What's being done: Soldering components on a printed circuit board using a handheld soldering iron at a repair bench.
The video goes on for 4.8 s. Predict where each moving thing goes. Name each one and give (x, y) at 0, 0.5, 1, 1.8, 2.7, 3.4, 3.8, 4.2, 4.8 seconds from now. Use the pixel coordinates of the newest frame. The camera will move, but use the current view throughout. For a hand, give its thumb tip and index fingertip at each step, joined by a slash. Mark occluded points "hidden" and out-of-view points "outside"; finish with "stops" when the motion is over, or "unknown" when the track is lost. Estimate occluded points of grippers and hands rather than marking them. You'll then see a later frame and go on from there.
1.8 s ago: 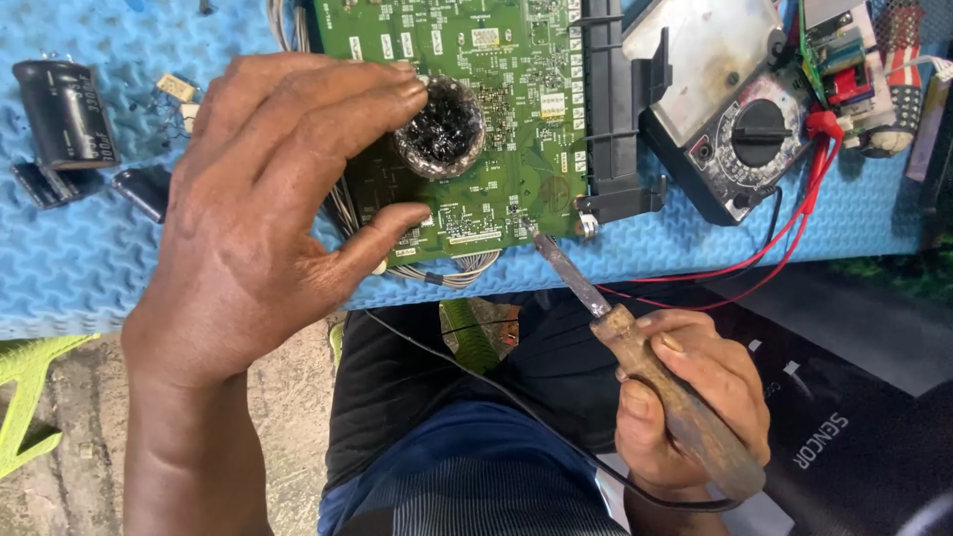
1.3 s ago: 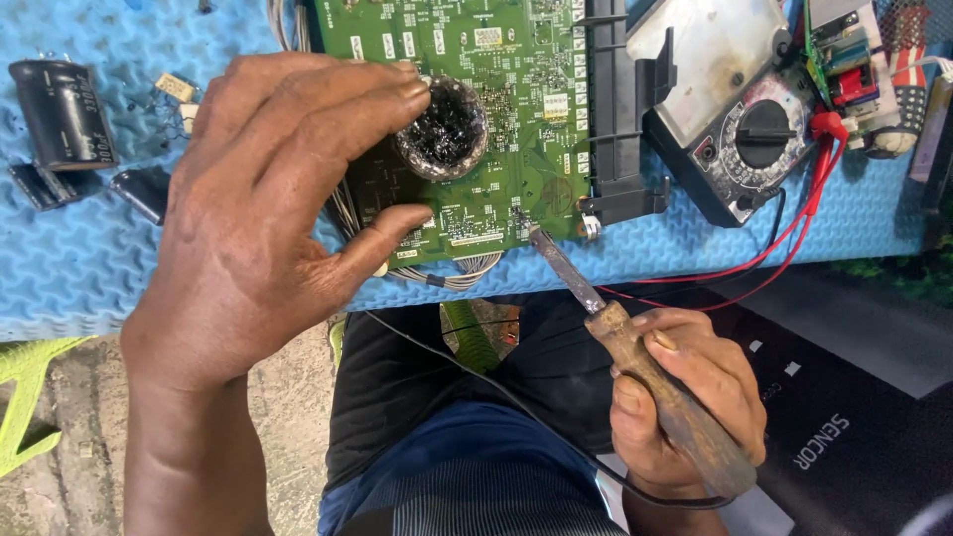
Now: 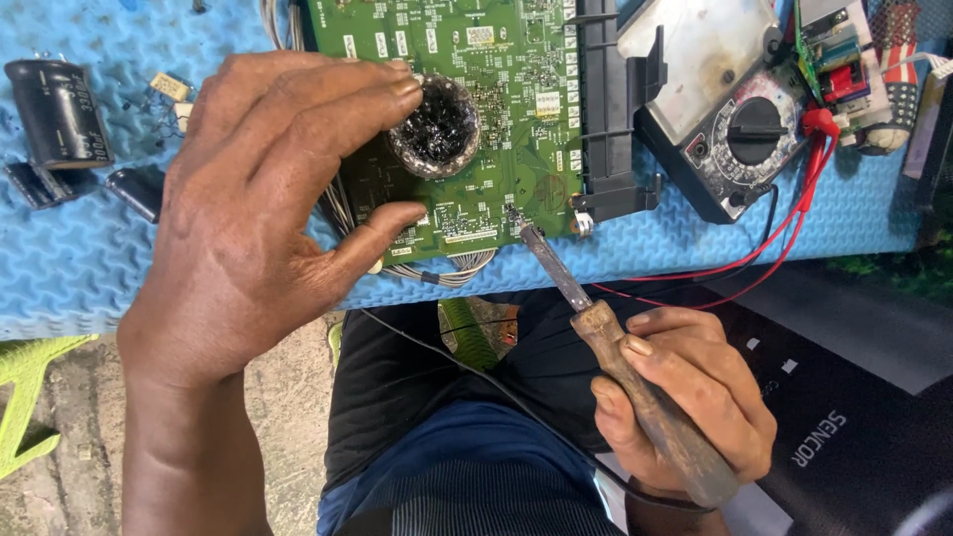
wooden-handled soldering iron: (612, 348) (609, 348) (584, 362) (524, 373) (524, 375) (659, 373) (693, 347) (692, 372) (698, 323)
left hand: (429, 204)/(401, 103) (424, 207)/(403, 104) (434, 202)/(406, 101) (424, 209)/(398, 107) (428, 206)/(398, 103) (413, 174)/(361, 81) outside (484, 59)/outside (385, 214)/(463, 109)
right hand: (598, 388)/(633, 357) (593, 391)/(631, 361) (566, 399)/(603, 377) (499, 401)/(533, 388) (500, 402)/(535, 387) (643, 422)/(696, 382) (682, 412)/(733, 353) (696, 431)/(725, 369) (704, 372)/(730, 298)

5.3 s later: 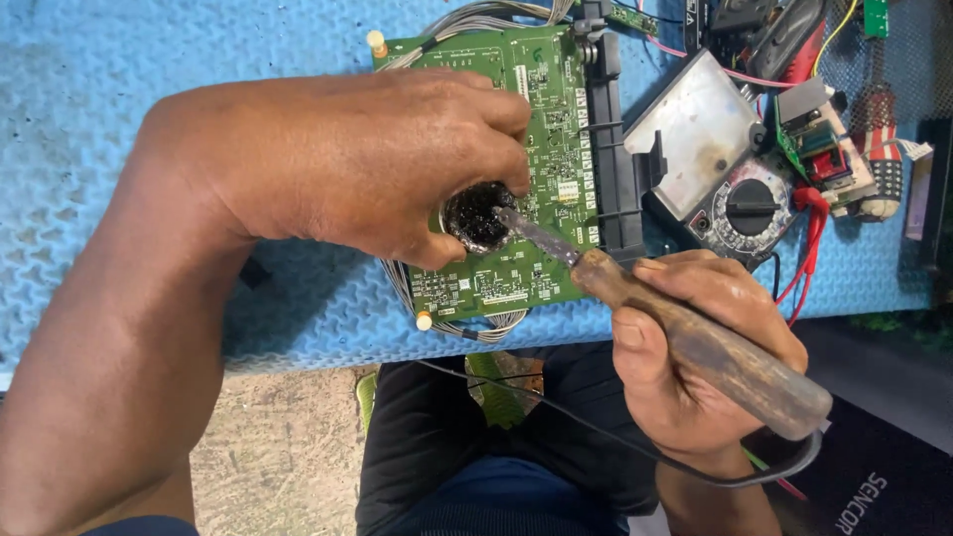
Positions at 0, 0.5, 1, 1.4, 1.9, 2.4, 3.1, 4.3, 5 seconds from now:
wooden-handled soldering iron: (637, 301) (682, 413) (652, 403) (650, 397) (646, 395) (640, 398) (637, 396) (599, 419) (574, 424)
left hand: (459, 273)/(498, 206) (463, 280)/(550, 199) (471, 298)/(528, 237) (469, 298)/(529, 242) (478, 297)/(539, 245) (491, 295)/(541, 260) (501, 287)/(532, 279) (480, 287)/(528, 272) (478, 278)/(517, 282)
right hand: (630, 320)/(664, 279) (681, 452)/(719, 411) (651, 434)/(679, 401) (645, 429)/(673, 398) (639, 427)/(669, 396) (631, 428)/(657, 396) (630, 431)/(658, 397) (571, 443)/(615, 427) (544, 448)/(586, 430)

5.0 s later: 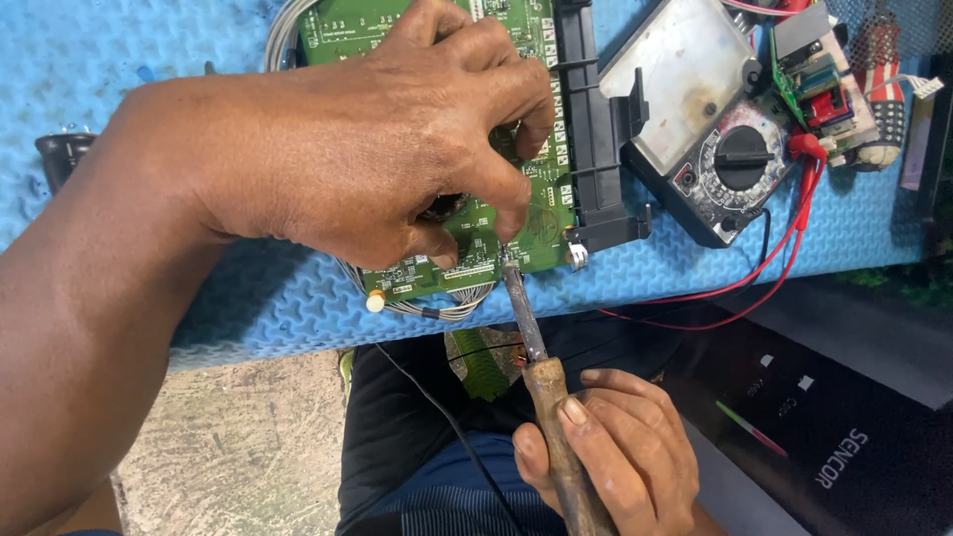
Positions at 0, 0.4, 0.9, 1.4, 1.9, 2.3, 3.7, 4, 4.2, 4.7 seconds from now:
wooden-handled soldering iron: (554, 406) (553, 406) (581, 406) (587, 398) (609, 386) stops
left hand: (442, 249)/(485, 252) (457, 261)/(502, 252) (457, 249)/(499, 256) (464, 270)/(516, 237) (447, 255)/(481, 240) (453, 274)/(496, 237) (449, 267)/(494, 241) (454, 265)/(496, 247) (457, 268)/(500, 248) (465, 256)/(509, 243)
right hand: (522, 433)/(566, 413) (521, 433)/(568, 418) (551, 432)/(598, 418) (560, 427)/(605, 407) (595, 420)/(635, 392) (591, 417)/(630, 389) (591, 412)/(620, 388) stops

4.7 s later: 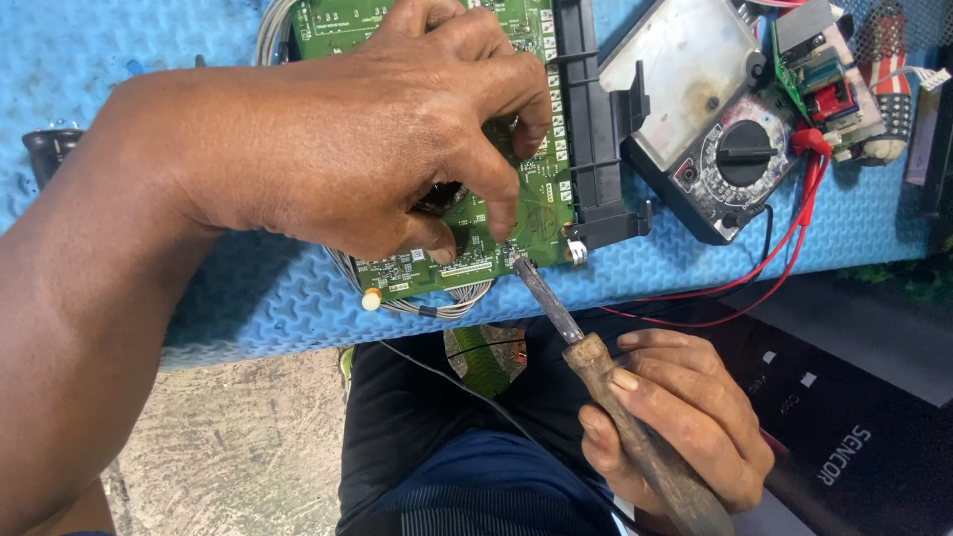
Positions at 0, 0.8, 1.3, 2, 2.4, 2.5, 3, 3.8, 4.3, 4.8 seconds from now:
wooden-handled soldering iron: (605, 383) (614, 384) (606, 379) (600, 394) (555, 403) (548, 405) (540, 404) (584, 389) (606, 379) (595, 385)
left hand: (461, 252)/(506, 239) (450, 258)/(483, 242) (452, 261)/(498, 234) (445, 265)/(483, 219) (448, 264)/(487, 222) (450, 261)/(492, 220) (444, 262)/(484, 220) (442, 259)/(485, 227) (455, 251)/(515, 223) (450, 259)/(492, 218)
right hand: (586, 413)/(617, 387) (593, 417)/(631, 392) (586, 412)/(620, 384) (575, 423)/(611, 398) (524, 429)/(566, 417) (516, 429)/(557, 419) (512, 425)/(553, 415) (564, 419)/(605, 401) (592, 410)/(625, 386) (581, 419)/(610, 396)

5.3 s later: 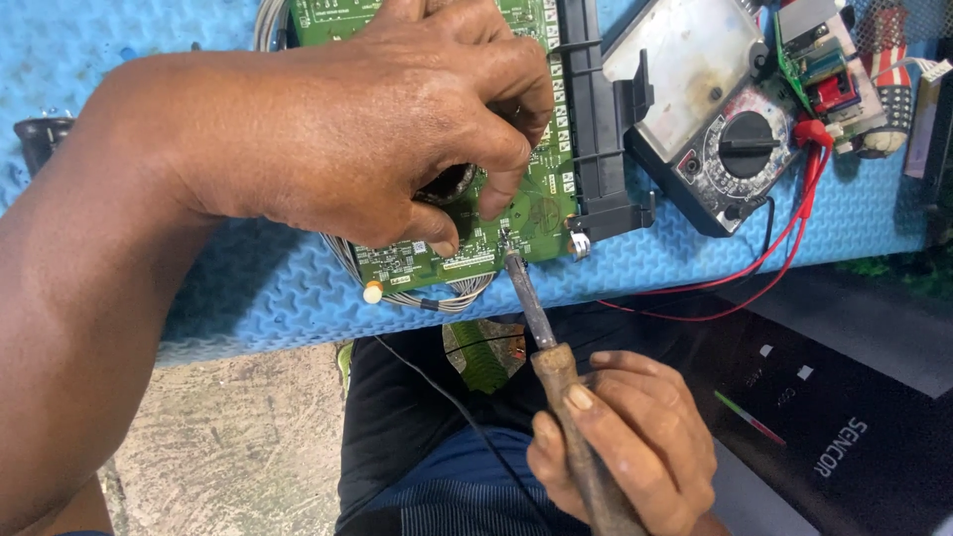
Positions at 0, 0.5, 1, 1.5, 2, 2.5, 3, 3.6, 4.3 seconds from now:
wooden-handled soldering iron: (564, 393) (559, 392) (582, 392) (591, 382) (599, 380) (600, 380) (596, 384) (581, 400) (561, 394)
left hand: (445, 255)/(468, 213) (443, 254)/(466, 211) (451, 240)/(473, 210) (447, 246)/(482, 209) (453, 255)/(491, 210) (459, 255)/(502, 213) (455, 258)/(490, 213) (438, 245)/(468, 211) (446, 257)/(477, 210)
right hand: (540, 418)/(573, 403) (531, 417)/(568, 402) (554, 419)/(594, 404) (577, 410)/(610, 392) (589, 411)/(618, 389) (584, 408)/(609, 390) (576, 412)/(605, 391) (562, 427)/(589, 410) (540, 415)/(570, 400)

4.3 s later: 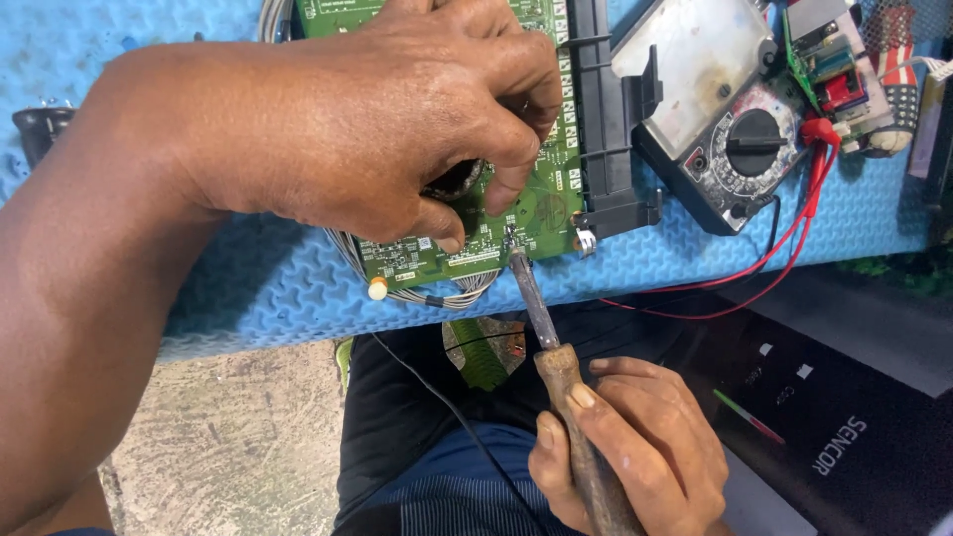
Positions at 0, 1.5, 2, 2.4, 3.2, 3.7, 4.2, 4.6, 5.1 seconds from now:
wooden-handled soldering iron: (567, 393) (630, 361) (638, 370) (584, 387) (559, 392) (550, 396) (542, 396) (616, 376) (612, 376)
left hand: (451, 254)/(482, 207) (452, 258)/(487, 196) (462, 250)/(513, 187) (462, 252)/(519, 186) (455, 261)/(480, 188) (459, 262)/(485, 192) (460, 260)/(483, 190) (460, 247)/(512, 186) (448, 257)/(481, 188)
right hand: (545, 414)/(576, 398) (627, 395)/(651, 367) (629, 402)/(658, 372) (565, 414)/(593, 398) (534, 415)/(567, 397) (523, 419)/(557, 403) (521, 415)/(554, 405) (602, 407)/(641, 393) (598, 404)/(633, 386)

